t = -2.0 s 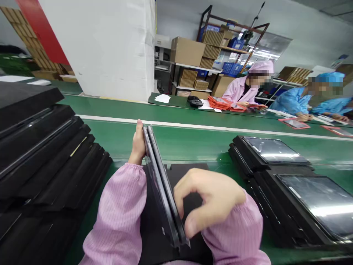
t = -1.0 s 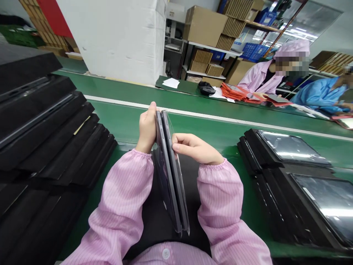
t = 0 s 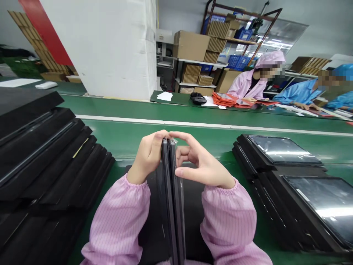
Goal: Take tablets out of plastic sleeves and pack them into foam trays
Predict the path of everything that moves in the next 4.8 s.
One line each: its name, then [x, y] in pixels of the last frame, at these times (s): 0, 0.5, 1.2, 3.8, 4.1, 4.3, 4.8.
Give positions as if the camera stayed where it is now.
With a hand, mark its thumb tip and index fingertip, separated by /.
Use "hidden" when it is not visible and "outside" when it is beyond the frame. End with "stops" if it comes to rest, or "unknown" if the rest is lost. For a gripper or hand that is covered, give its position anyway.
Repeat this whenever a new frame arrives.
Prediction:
grey tablet in clear film: [178, 199] [182, 202] [186, 204] [172, 220] [180, 196] [164, 194] [166, 194]
grey tablet in clear film: [168, 199] [174, 202] [176, 203] hidden hidden hidden hidden
left hand: [160, 131]/[173, 145] [181, 173]/[185, 150] [183, 182]/[186, 150] unknown
right hand: [174, 172]/[171, 137] [181, 175]/[177, 147] [182, 185]/[179, 148] [199, 213]/[189, 211] [196, 197]/[190, 192] [189, 192]/[191, 187] [172, 206]/[171, 212]

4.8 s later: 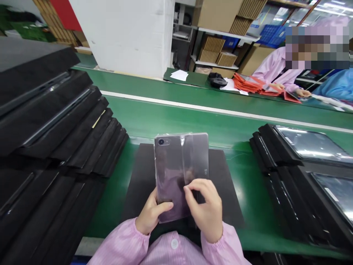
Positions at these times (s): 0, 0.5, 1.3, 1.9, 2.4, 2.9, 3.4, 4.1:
grey tablet in clear film: [182, 175] hidden hidden [176, 185] [197, 185] [257, 180] [237, 185] [234, 179]
grey tablet in clear film: hidden hidden hidden hidden [160, 185] [160, 178] [161, 173] [170, 177]
right hand: [189, 187]/[188, 192] outside [162, 247]/[164, 250] [202, 208]/[200, 198] [242, 202]/[234, 196] [270, 215]/[279, 211] [232, 217]/[229, 210] [230, 200]/[225, 197]

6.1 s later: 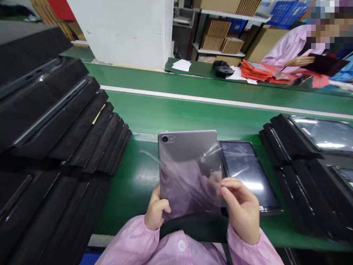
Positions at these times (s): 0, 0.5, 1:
grey tablet in clear film: [190, 173] [194, 184] [198, 195]
left hand: [168, 207]/[170, 194] [173, 201]/[172, 174] [171, 194]/[183, 185]
right hand: [219, 189]/[219, 188] [214, 197]/[205, 182] [223, 236]/[201, 206]

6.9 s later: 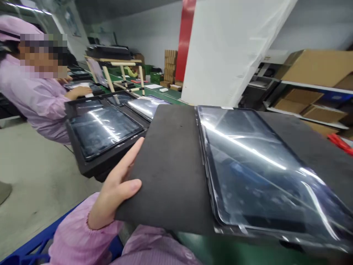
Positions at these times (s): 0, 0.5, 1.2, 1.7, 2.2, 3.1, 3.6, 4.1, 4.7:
black foam tray: [182, 173] [217, 217] [186, 184] stops
grey tablet in clear film: [259, 169] [221, 214] [213, 209] stops
left hand: [150, 176]/[150, 145] [174, 193]/[178, 178] [186, 227]/[194, 212] [189, 222]/[188, 226] [183, 205]/[181, 207] [182, 213]/[181, 218] [183, 214]/[183, 220] [188, 221]/[193, 198] [189, 225]/[192, 197]

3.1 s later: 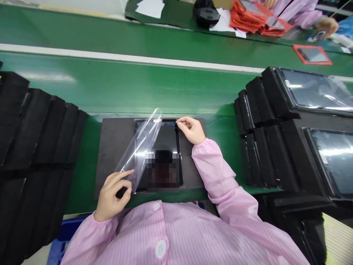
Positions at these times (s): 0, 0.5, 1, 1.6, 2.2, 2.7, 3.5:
left hand: [129, 186]/[130, 190] [131, 185]/[134, 188] [139, 185]/[132, 163] [143, 184]/[134, 160] [142, 185]/[133, 160] [134, 178]/[134, 164] [133, 167]/[131, 160]
right hand: [178, 122]/[177, 124] [172, 109]/[170, 121] [168, 118]/[167, 121] [177, 121]/[175, 123] [184, 121]/[189, 125] [186, 145]/[190, 147] [169, 130]/[163, 127]

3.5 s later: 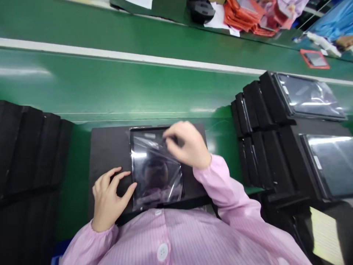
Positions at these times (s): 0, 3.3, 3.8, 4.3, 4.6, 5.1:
grey tablet in clear film: [156, 168] [167, 177] [170, 181] [194, 192] [169, 149] [166, 151]
left hand: [131, 182]/[128, 174] [155, 140]/[154, 150] [159, 146]/[159, 152] unknown
right hand: [170, 143]/[163, 140] [184, 158]/[189, 174] [198, 173]/[201, 187] unknown

